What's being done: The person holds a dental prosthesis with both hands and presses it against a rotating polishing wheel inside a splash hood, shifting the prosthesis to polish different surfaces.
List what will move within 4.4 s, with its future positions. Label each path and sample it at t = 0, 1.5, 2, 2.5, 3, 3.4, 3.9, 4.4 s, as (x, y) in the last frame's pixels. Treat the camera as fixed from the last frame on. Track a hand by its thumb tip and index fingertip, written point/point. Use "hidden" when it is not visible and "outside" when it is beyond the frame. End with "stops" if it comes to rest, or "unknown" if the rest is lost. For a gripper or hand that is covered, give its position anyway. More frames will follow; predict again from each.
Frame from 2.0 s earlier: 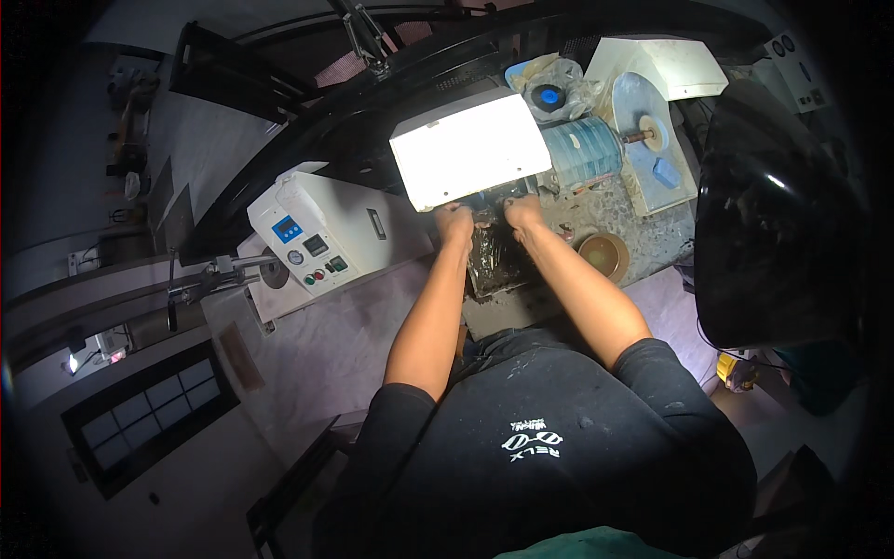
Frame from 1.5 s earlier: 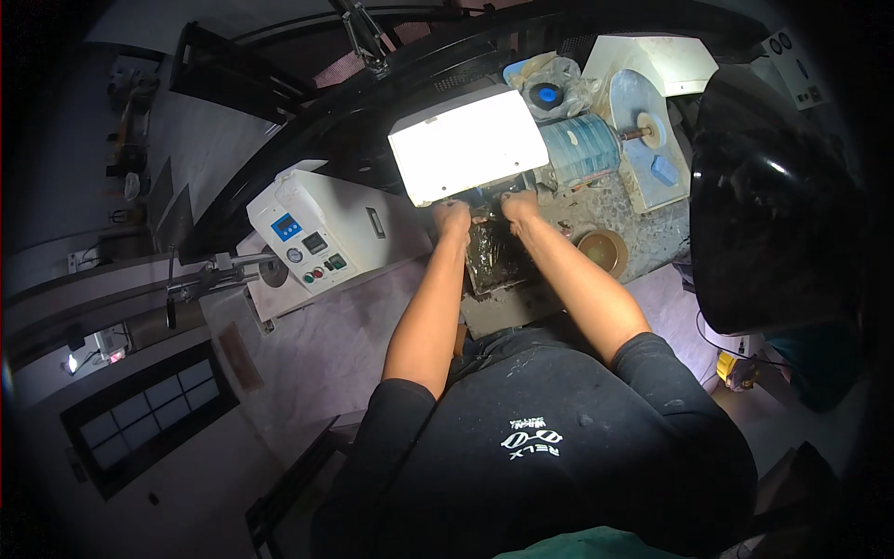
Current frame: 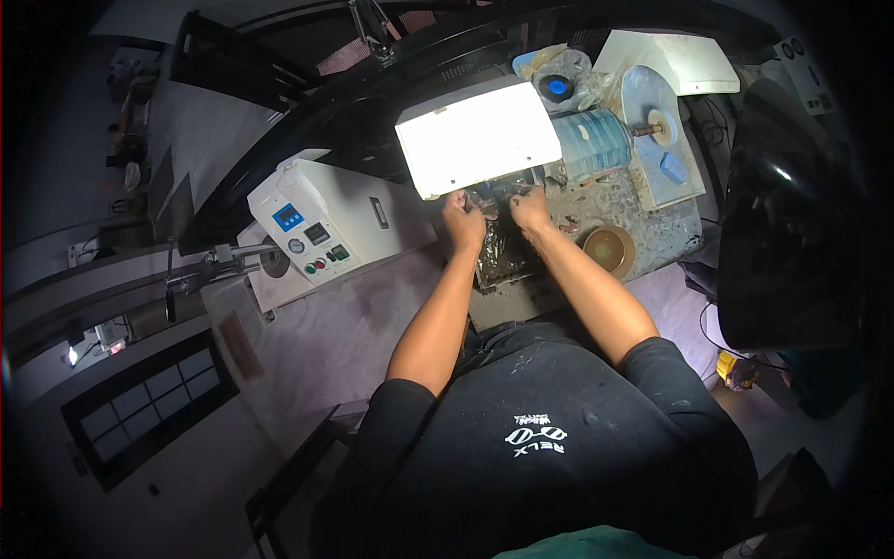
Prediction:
pink dental prosthesis: (482, 205) (493, 204) (485, 208) (494, 205) (510, 217) (556, 242) (568, 281) (538, 296)
left hand: (472, 196)/(476, 189) (477, 199)/(479, 190) (469, 192)/(474, 188) (471, 201)/(474, 192) (483, 217)/(481, 210) (519, 241)/(514, 233) (528, 281)/(522, 270) (501, 294)/(495, 281)
right hand: (514, 195)/(508, 191) (514, 200)/(505, 188) (514, 193)/(508, 188) (513, 194)/(513, 192) (506, 238)/(511, 203) (507, 267)/(505, 242) (512, 272)/(511, 256) (504, 265)/(501, 243)

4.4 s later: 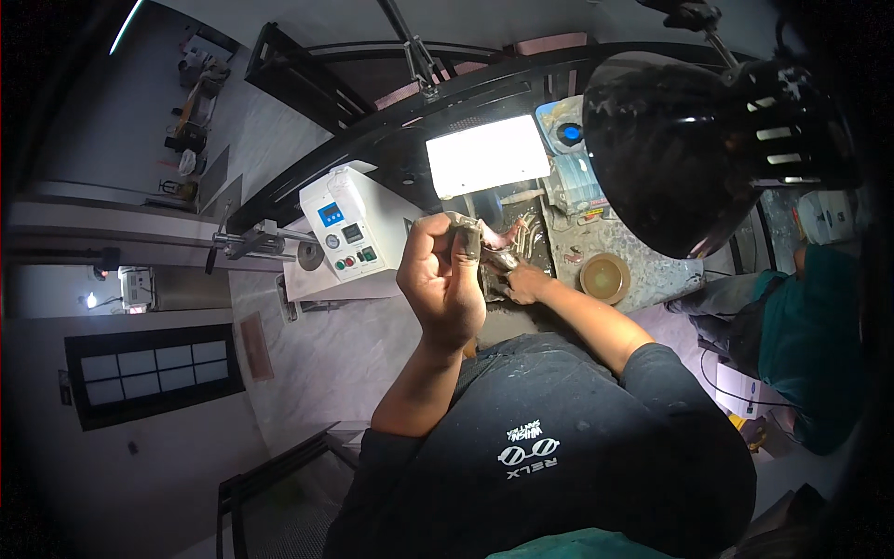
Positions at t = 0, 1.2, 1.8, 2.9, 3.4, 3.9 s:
left hand: (468, 228)/(466, 221) (480, 248)/(500, 234) (481, 213)/(487, 206) (489, 221)/(490, 208) stops
right hand: (509, 288)/(510, 270) (532, 278)/(529, 253) (523, 287)/(529, 280) (524, 229)/(523, 221) (520, 233)/(516, 225) (517, 224)/(517, 221)

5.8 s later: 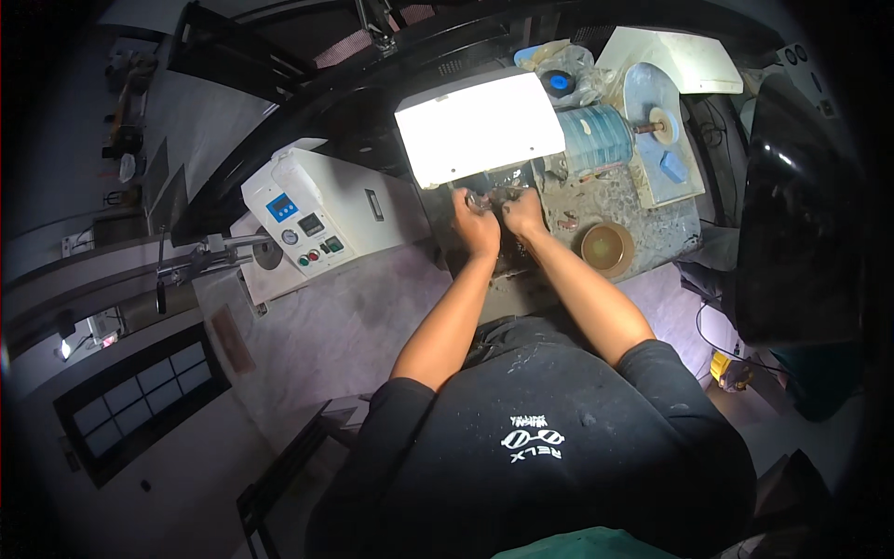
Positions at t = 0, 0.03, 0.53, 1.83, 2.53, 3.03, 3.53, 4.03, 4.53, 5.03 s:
pink dental prosthesis: (482, 201) (483, 204) (477, 218) (465, 218) (479, 210) (485, 201) (471, 223) (494, 217) (480, 205) (490, 206)
left hand: (475, 206)/(467, 196) (474, 207)/(467, 196) (466, 221)/(468, 205) (455, 216)/(456, 202) (460, 206)/(462, 193) (466, 192)/(465, 181) (461, 220)/(466, 207) (477, 217)/(483, 205) (476, 203)/(471, 188) (468, 190)/(467, 185)
right hand: (499, 200)/(493, 196) (500, 199)/(494, 196) (517, 255)/(513, 248) (494, 264)/(490, 233) (504, 216)/(499, 201) (502, 192)/(501, 186) (506, 269)/(508, 249) (505, 225)/(495, 219) (501, 188)/(496, 181) (499, 181)/(503, 188)

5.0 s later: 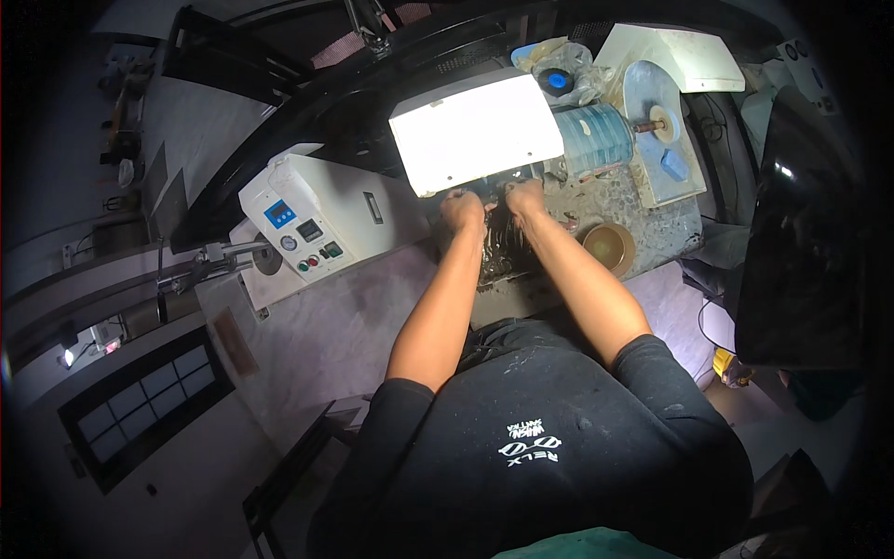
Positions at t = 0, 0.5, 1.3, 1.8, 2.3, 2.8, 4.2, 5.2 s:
right hand: (500, 179)/(504, 186) (502, 184)/(504, 186) (508, 186)/(507, 191) (509, 181)/(506, 186) (512, 188)/(511, 187) (505, 187)/(498, 181) (509, 195)/(499, 183) (510, 184)/(509, 187)

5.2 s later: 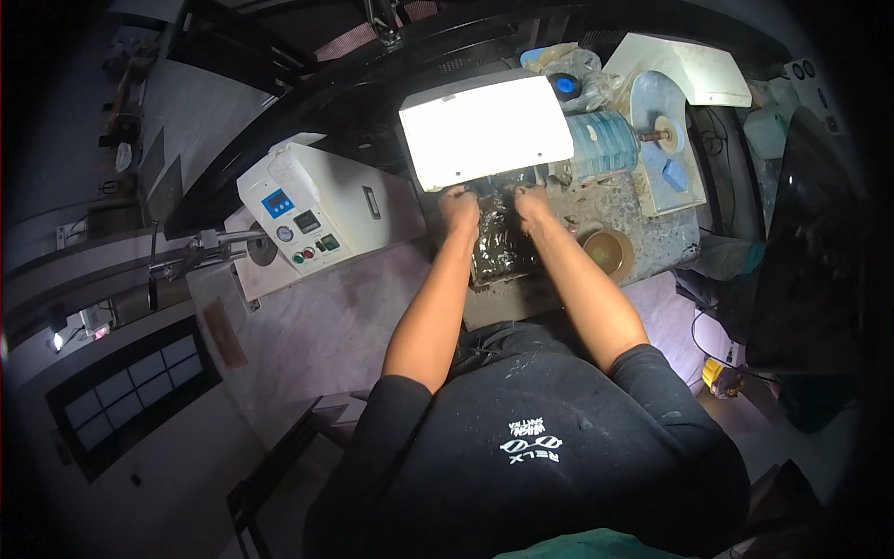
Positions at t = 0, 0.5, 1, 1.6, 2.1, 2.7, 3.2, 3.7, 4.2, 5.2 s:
pink dental prosthesis: (487, 204) (479, 227) (502, 224) (532, 253) (496, 238) (485, 214) (491, 214) (484, 199) stops
left hand: (471, 192)/(472, 186) (459, 221)/(464, 212) (479, 226)/(478, 212) (491, 260)/(484, 243) (468, 234)/(469, 222) (476, 207)/(482, 203) (486, 218)/(486, 201) (483, 199)/(476, 186) stops
right hand: (511, 185)/(510, 187) (489, 268)/(487, 239) (500, 268)/(507, 260) (522, 257)/(520, 250) (512, 237)/(512, 225) (528, 186)/(506, 181) (513, 198)/(513, 187) (513, 192)/(510, 185) (514, 190)/(512, 191) (510, 195)/(508, 182)

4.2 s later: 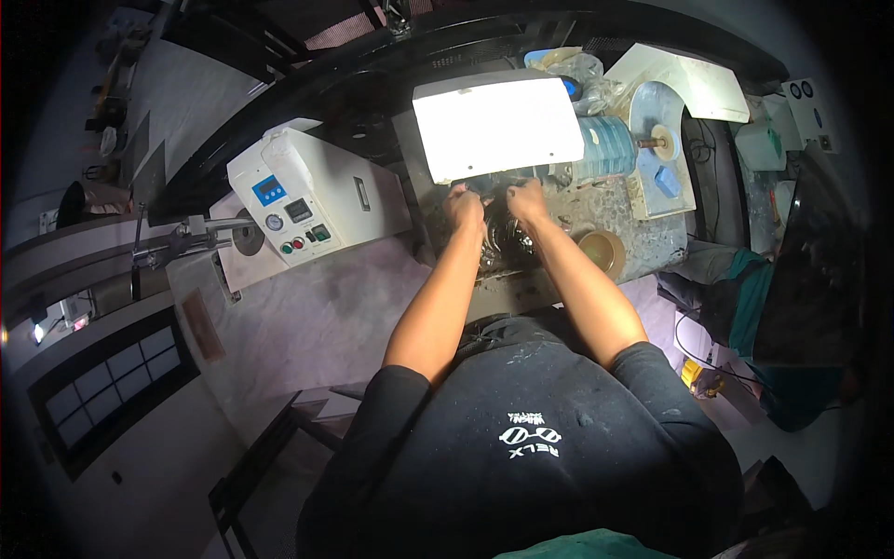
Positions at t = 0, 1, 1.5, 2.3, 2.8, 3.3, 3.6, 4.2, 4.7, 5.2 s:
left hand: (473, 192)/(469, 183) (478, 194)/(472, 182) (482, 202)/(480, 188) (485, 200)/(477, 185) (484, 199)/(479, 186) (479, 201)/(471, 187) (476, 213)/(482, 201) (484, 204)/(479, 188) (488, 200)/(483, 186) (480, 204)/(486, 196)
right hand: (510, 187)/(508, 189) (507, 193)/(505, 180) (510, 203)/(510, 185) (512, 198)/(510, 178) (513, 199)/(513, 182) (506, 197)/(506, 181) (524, 212)/(517, 195) (508, 200)/(506, 188) (510, 197)/(513, 183) (517, 211)/(509, 197)

